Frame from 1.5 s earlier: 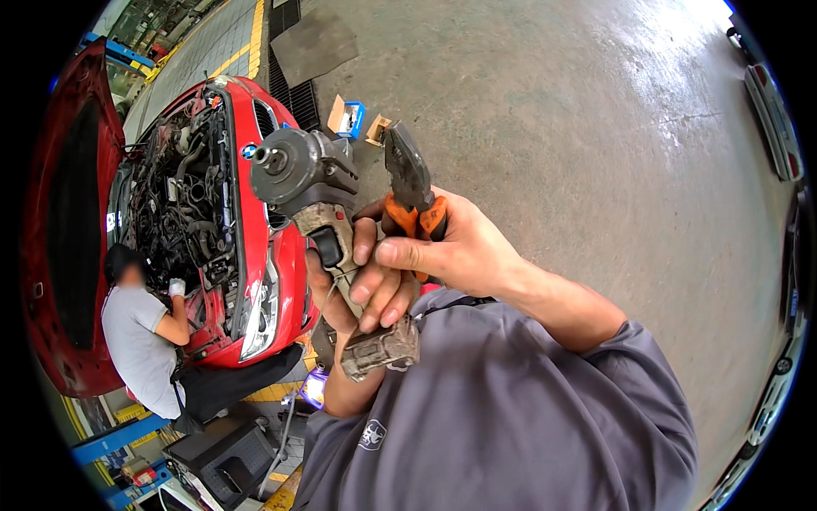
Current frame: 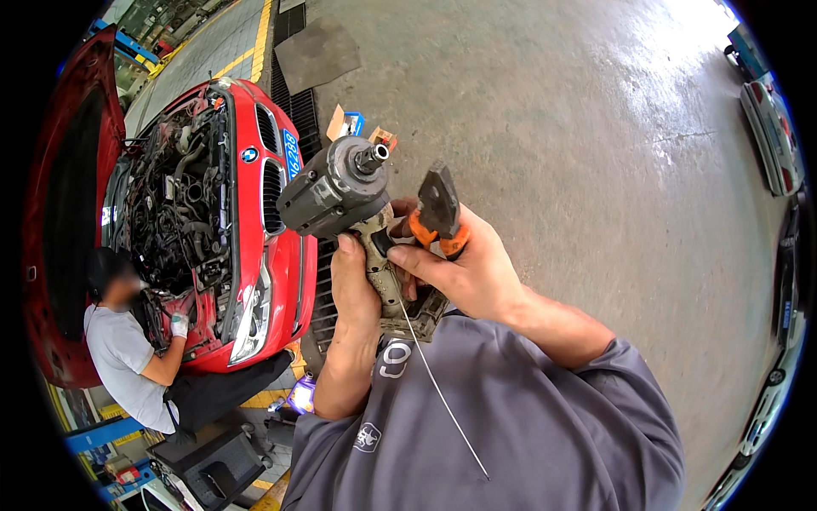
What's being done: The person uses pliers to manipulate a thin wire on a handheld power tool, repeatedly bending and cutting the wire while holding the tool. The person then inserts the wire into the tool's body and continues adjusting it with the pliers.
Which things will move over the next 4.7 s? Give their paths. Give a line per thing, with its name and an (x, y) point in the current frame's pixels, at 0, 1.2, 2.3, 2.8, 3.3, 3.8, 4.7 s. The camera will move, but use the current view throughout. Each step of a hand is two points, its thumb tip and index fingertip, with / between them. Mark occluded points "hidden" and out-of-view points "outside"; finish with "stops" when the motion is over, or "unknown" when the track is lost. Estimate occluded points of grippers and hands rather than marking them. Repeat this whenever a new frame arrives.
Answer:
cordless impact wrench: (368, 230) (378, 241) (387, 241) (389, 239) (386, 242) (381, 240) (385, 244)
thin metal wire: (437, 387) (426, 398) (421, 401) (431, 398) (436, 393) (425, 391) (414, 398)
left hand: (330, 232)/(392, 214) (331, 248)/(409, 242) (349, 245)/(413, 250) (361, 239)/(415, 249) (358, 246)/(412, 254) (350, 240)/(407, 250) (350, 246)/(411, 252)
right hand: (397, 254)/(405, 233) (397, 254)/(390, 227) (408, 245)/(404, 228) (409, 247)/(410, 228) (404, 258)/(413, 251) (404, 253)/(401, 241) (404, 255)/(406, 239)

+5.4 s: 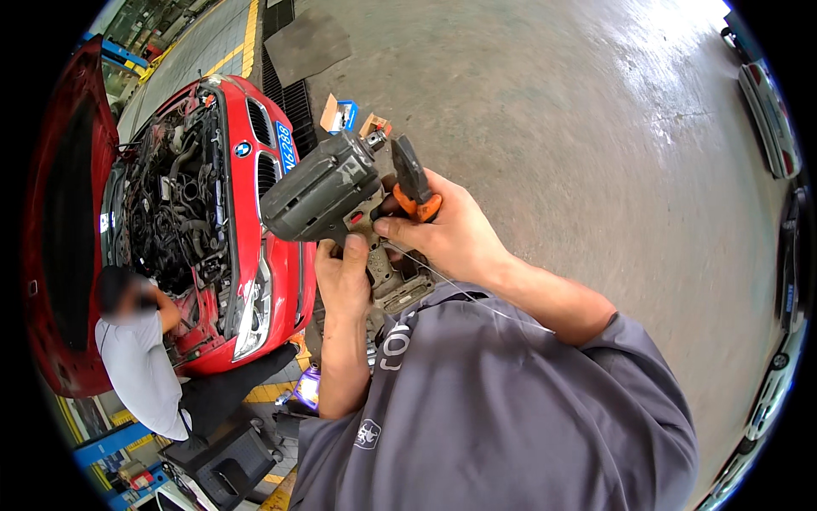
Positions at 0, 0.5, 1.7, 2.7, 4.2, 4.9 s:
cordless impact wrench: (350, 224) (348, 232) (314, 270) (295, 271) (306, 207) (309, 195)
orange-handled pliers: (415, 192) (424, 198) (416, 280) (392, 267) (467, 196) (415, 199)
thin metal wire: (466, 294) (464, 313) (443, 330) (405, 331) (432, 346) (481, 242)
left hand: (349, 231)/(355, 209) (365, 233)/(364, 210) (316, 275)/(337, 246) (291, 281)/(300, 248) (282, 212)/(323, 194) (309, 200)/(328, 182)
right hand: (382, 228)/(386, 196) (384, 234)/(387, 200) (393, 289)/(361, 242) (404, 280)/(413, 253) (461, 240)/(453, 207) (472, 197)/(441, 143)

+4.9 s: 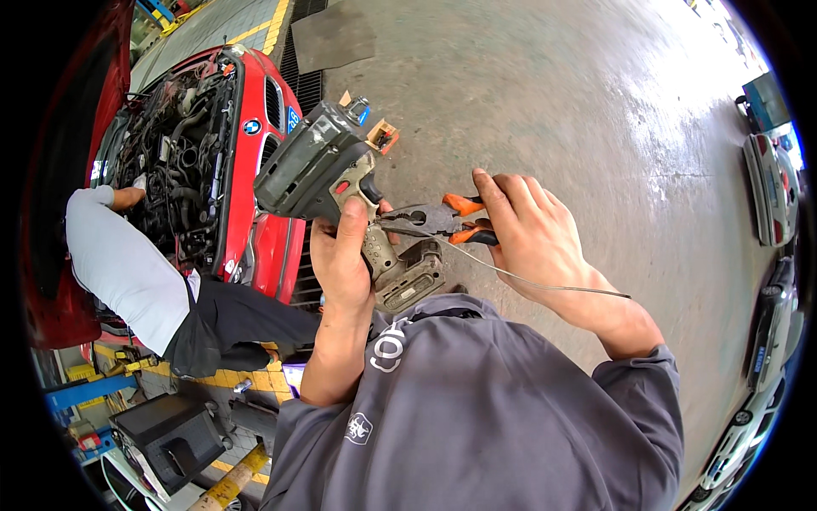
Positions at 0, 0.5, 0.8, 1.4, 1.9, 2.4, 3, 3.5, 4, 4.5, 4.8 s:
cordless impact wrench: (347, 194) (335, 206) (337, 220) (304, 191) (321, 190) (325, 212) (326, 202) (305, 200) (305, 220) (330, 205) (352, 210)
orange-handled pliers: (447, 220) (432, 256) (424, 296) (481, 217) (470, 194) (452, 190) (455, 218) (438, 219) (458, 215) (503, 190) (419, 209)
thin metal wire: (504, 272) (444, 222) (430, 243) (401, 284) (451, 314) (437, 369) (457, 330) (331, 392) (324, 403) (454, 322) (467, 302)
left hand: (350, 200)/(367, 185) (354, 219)/(354, 200) (353, 240)/(349, 208) (291, 207)/(326, 184) (289, 197)/(344, 196) (285, 210)/(345, 226) (290, 206)/(352, 214) (276, 203)/(330, 214) (272, 223)/(332, 236) (292, 222)/(356, 214) (326, 218)/(372, 197)
right hand: (498, 228)/(484, 173) (454, 282)/(460, 261) (441, 300)/(440, 343) (491, 281)/(473, 241) (455, 217)/(437, 169) (480, 210)/(464, 174) (494, 235)/(469, 182) (478, 238)/(451, 185) (462, 242)/(451, 193) (436, 228)/(442, 209) (380, 240)/(397, 214)

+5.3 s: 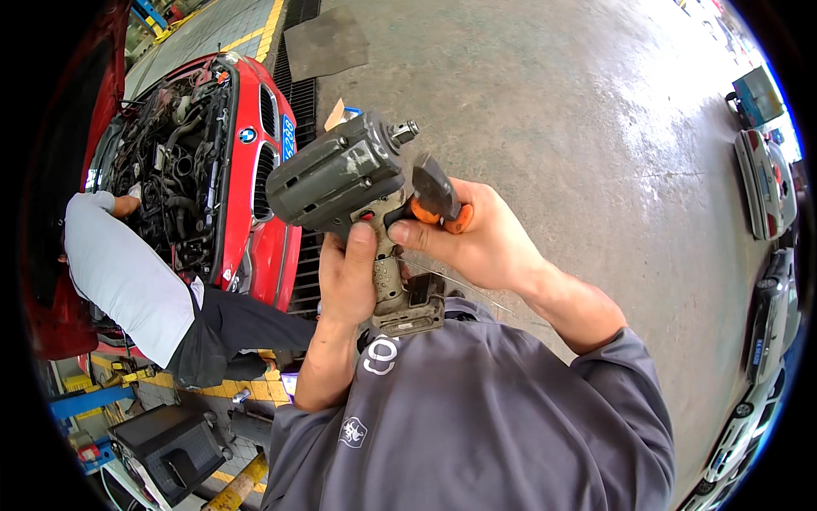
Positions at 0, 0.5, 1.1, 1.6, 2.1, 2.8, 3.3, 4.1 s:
cordless impact wrench: (365, 215) (367, 222) (386, 230) (392, 234) (338, 216) (293, 232) (299, 223) (288, 194)
orange-handled pliers: (438, 202) (450, 195) (457, 198) (461, 201) (475, 217) (429, 281) (432, 285) (458, 234)
thin metal wire: (479, 296) (484, 309) (493, 317) (493, 317) (432, 375) (401, 389) (446, 353) (423, 216)
left hand: (361, 219)/(385, 203) (381, 243)/(387, 211) (403, 255)/(403, 219) (406, 263)/(411, 227) (305, 241)/(368, 230) (268, 290)/(329, 229) (283, 278)/(335, 209) (284, 241)/(332, 166)
right hand: (398, 233)/(403, 218) (412, 221)/(413, 221) (419, 242)/(428, 236) (423, 246)/(435, 246) (443, 229)/(435, 239) (416, 251)/(389, 287) (431, 227)/(398, 273) (470, 201)/(416, 213)

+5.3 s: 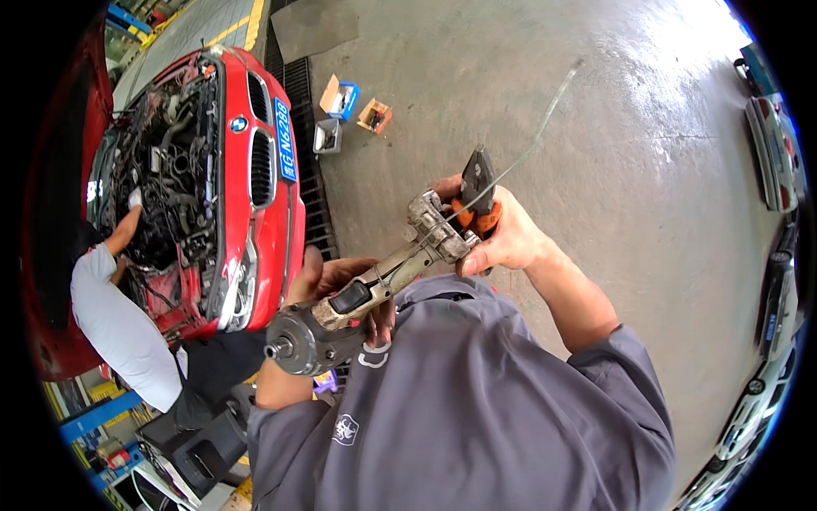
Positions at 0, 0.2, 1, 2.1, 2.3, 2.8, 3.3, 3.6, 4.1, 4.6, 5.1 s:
cordless impact wrench: (354, 296) (370, 313) (389, 293) (407, 298) (404, 296) (374, 297) (397, 305) (406, 309) (404, 309) stops
orange-handled pliers: (477, 204) (455, 200) (477, 232) (448, 246) (446, 250) (448, 249) (426, 248) (428, 260) (423, 249) (420, 253) (412, 256)
thin metal wire: (498, 179) (417, 214) hidden (412, 263) (413, 260) (329, 210) (316, 224) (351, 215) (339, 224) (379, 205) (341, 221)
left hand: (300, 243)/(391, 271) (357, 274)/(416, 302) (377, 250)/(404, 256) (404, 269)/(407, 267) (404, 266)/(405, 263) (349, 256)/(382, 259) (367, 257)/(399, 262) (380, 260)/(411, 261) (378, 261)/(406, 259) (375, 260)/(401, 256) (369, 263)/(397, 264)
right hand: (463, 277)/(422, 198) (442, 275)/(409, 208) (467, 268)/(461, 240) (470, 263)/(449, 237) (468, 263)/(451, 242) (454, 280)/(451, 250) (412, 295)/(423, 268) (410, 301)/(414, 269) (408, 305)/(419, 269) (405, 317)/(420, 266) (399, 319)/(416, 270)

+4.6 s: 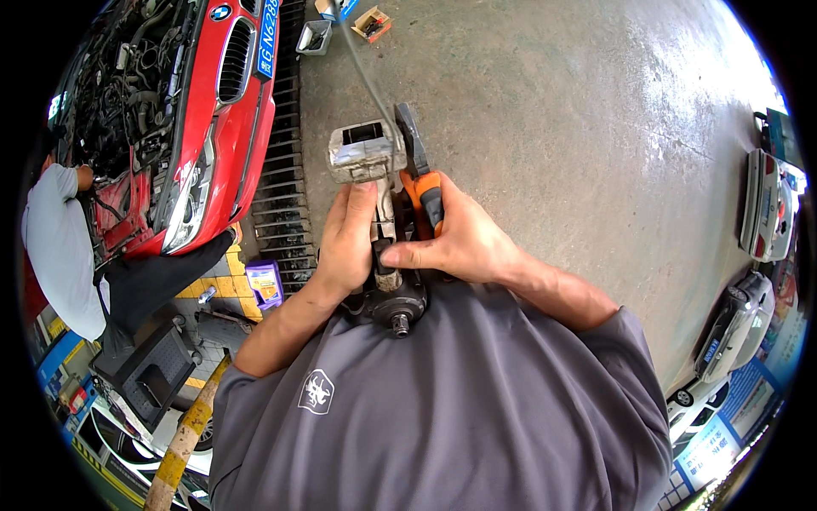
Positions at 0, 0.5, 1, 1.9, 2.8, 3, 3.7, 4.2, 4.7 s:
cordless impact wrench: (384, 249) (377, 244) (338, 236) (313, 252) (379, 240) (384, 236) (333, 144) (400, 150) (412, 161)
orange-handled pliers: (420, 176) (408, 178) (455, 170) (554, 201) (507, 203) (473, 199) (355, 127) (412, 142) (423, 158)
thin metal wire: (378, 102) (321, 115) (215, 182) (202, 209) (287, 180) (290, 189) (244, 133) (353, 139) (382, 152)
left hand: (358, 174)/(391, 176) (347, 178)/(383, 184) (292, 162)/(351, 166) (267, 181)/(323, 189) (341, 170)/(400, 184) (336, 170)/(394, 189) (316, 122)/(354, 112) (368, 147)/(370, 153) (371, 124)/(367, 126)
right hand: (387, 259)/(413, 192) (379, 261)/(406, 197) (431, 200)/(432, 184) (537, 199)/(534, 195) (479, 198)/(475, 203) (439, 207)/(437, 203) (326, 124)/(337, 138) (396, 139)/(397, 154) (413, 153)/(409, 163)

